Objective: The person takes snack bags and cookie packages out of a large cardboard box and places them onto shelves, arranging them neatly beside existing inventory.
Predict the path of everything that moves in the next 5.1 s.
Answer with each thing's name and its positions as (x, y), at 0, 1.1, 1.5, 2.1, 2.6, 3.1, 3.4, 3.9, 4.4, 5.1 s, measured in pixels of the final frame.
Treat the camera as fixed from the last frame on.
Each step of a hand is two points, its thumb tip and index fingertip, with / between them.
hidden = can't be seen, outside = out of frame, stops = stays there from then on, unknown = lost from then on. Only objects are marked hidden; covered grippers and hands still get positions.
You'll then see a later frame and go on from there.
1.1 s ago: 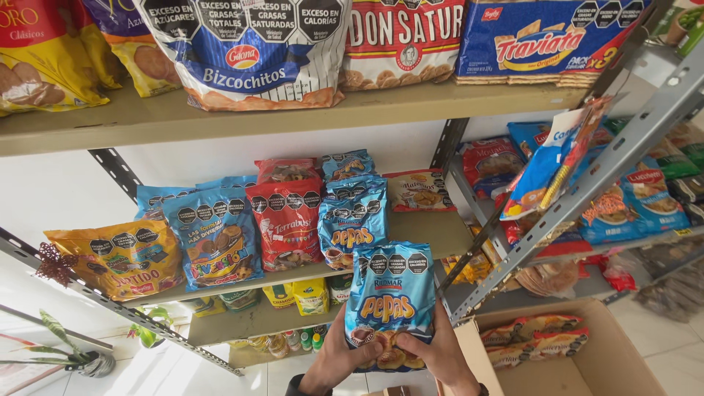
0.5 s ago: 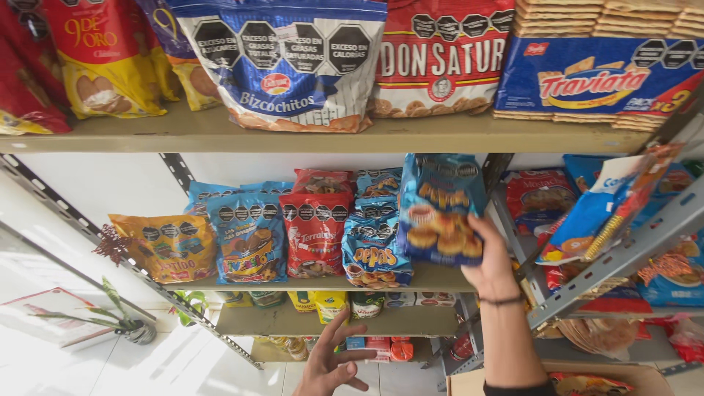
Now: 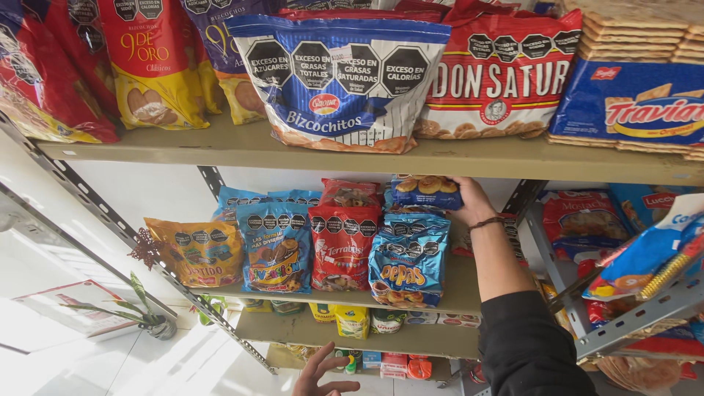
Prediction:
blue Pepas cookie bag: (426, 190) (410, 197) (418, 193) stops
left hand: (344, 384)/(333, 342) (347, 384)/(337, 346) (347, 384)/(348, 349) outside/(361, 388) outside outside outside outside outside outside
right hand: (445, 173)/(435, 174) (426, 197)/(435, 183) (449, 217)/(445, 207) (435, 347)/(427, 333) outside outside outside outside outside outside

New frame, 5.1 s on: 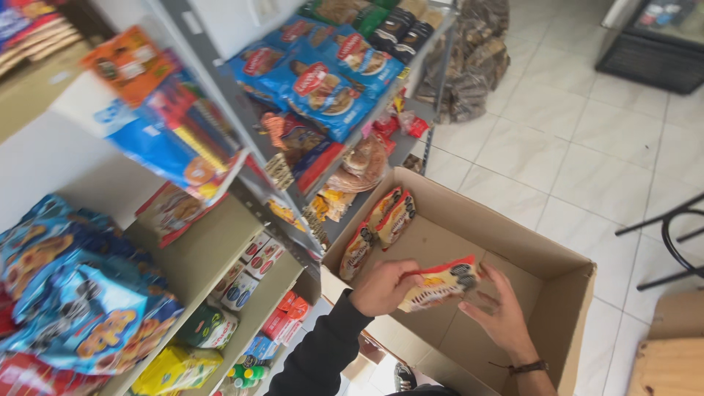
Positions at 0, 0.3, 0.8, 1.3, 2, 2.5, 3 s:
cream and red Materitos packet: (440, 284) (419, 311) (309, 326) (250, 322) (218, 272) (197, 215) (188, 199)
left hand: (419, 274)/(409, 281) (392, 304)/(381, 311) (223, 380)/(246, 330) (248, 367)/(245, 341) (213, 303)/(200, 292) (227, 329)/(212, 308) unknown
right hand: (461, 305)/(476, 269) (442, 332)/(440, 284) (345, 325)/(336, 299) (278, 330)/(282, 299) (253, 266)/(250, 243) (224, 208)/(224, 203) (201, 177)/(206, 175)

